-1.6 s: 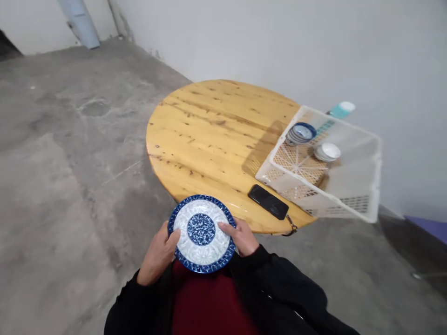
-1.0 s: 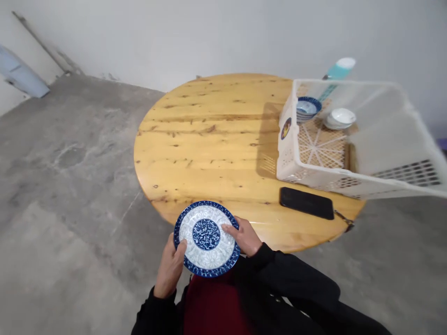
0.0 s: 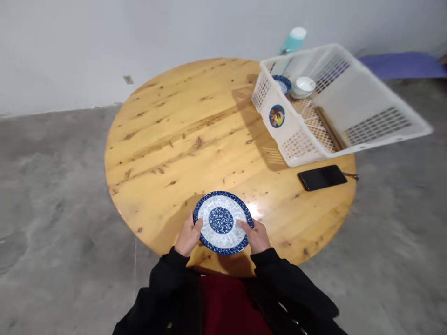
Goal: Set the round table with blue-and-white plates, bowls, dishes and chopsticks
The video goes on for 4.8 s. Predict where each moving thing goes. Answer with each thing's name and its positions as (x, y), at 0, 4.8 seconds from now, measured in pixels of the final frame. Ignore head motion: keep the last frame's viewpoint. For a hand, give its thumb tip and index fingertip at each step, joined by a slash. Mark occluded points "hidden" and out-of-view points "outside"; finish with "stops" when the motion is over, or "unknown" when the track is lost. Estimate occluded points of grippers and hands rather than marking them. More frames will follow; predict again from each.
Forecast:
stack of blue-and-white plates: (222, 221) (200, 140)
left hand: (204, 217)/(205, 210) (239, 207)/(238, 206)
right hand: (237, 218)/(238, 221) (268, 234)/(264, 235)

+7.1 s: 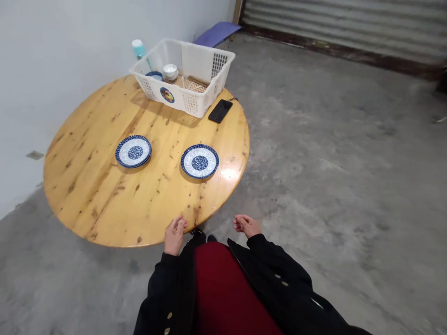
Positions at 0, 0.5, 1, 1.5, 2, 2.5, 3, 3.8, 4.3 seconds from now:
left hand: (184, 219)/(184, 218) (189, 250)/(187, 245) (143, 249)/(147, 243) (127, 253)/(134, 248) (112, 236)/(118, 233) (119, 224)/(123, 222) (123, 220)/(126, 219) stops
right hand: (234, 217)/(235, 218) (226, 236)/(227, 237) (198, 235)/(197, 236) (191, 214)/(192, 215) (196, 181)/(195, 185) (200, 173)/(199, 175) stops

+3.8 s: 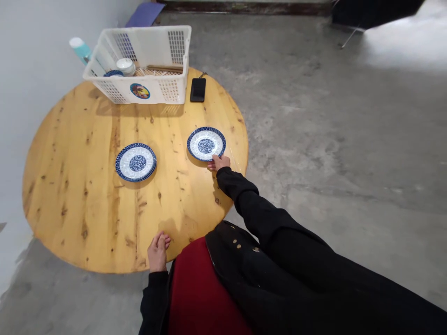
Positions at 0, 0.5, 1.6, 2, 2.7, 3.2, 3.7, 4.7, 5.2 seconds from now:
blue-and-white plate: hidden hidden hidden (143, 166) (133, 162) (158, 210) (155, 202) stops
left hand: (165, 233)/(164, 233) (165, 234)/(164, 233) (127, 199)/(127, 196) (122, 177)/(122, 172) (113, 175)/(108, 163) (135, 218)/(136, 206) (137, 209)/(135, 198) stops

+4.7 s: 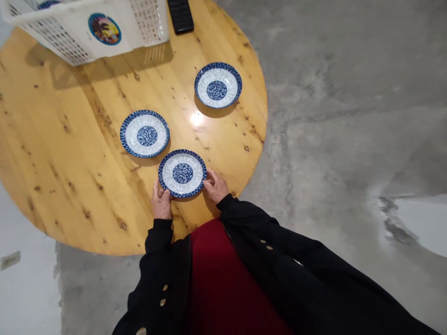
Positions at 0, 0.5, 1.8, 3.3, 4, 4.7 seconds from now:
left hand: (171, 187)/(160, 178) (169, 187)/(158, 179) (166, 184)/(167, 186) (144, 192)/(155, 191) (146, 191)/(155, 190) (147, 191)/(159, 190)
right hand: (203, 182)/(201, 171) (202, 183)/(200, 173) (240, 166)/(241, 165) (223, 103)/(225, 100) (223, 103)/(224, 100) (238, 131)/(240, 135)

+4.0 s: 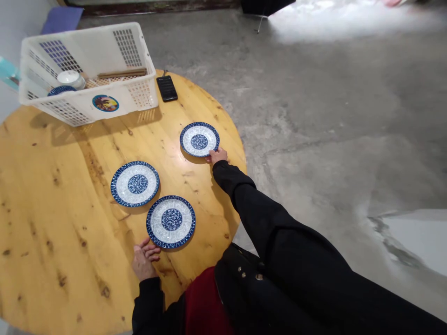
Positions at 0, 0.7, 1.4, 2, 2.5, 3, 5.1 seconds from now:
left hand: (138, 244)/(148, 240) (139, 244)/(152, 240) (167, 238)/(168, 247) (151, 254)/(157, 255) (162, 293)/(164, 291) (144, 316)/(147, 307) (113, 202)/(115, 187)
right hand: (209, 152)/(210, 149) (226, 175)/(228, 178) (197, 214)/(199, 213) (214, 218)/(213, 217) (222, 245)/(218, 243) (221, 264)/(217, 258) (164, 183)/(167, 183)

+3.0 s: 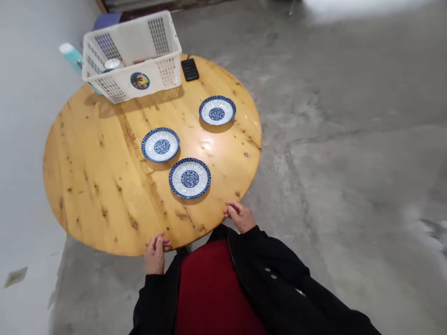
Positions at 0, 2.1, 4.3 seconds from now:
blue-and-white plate: hidden (161, 147) (118, 198)
left hand: (162, 235)/(164, 235) (141, 155)/(143, 146) (105, 195)/(112, 188)
right hand: (227, 206)/(225, 205) (181, 146)/(184, 147) (123, 218)/(130, 221)

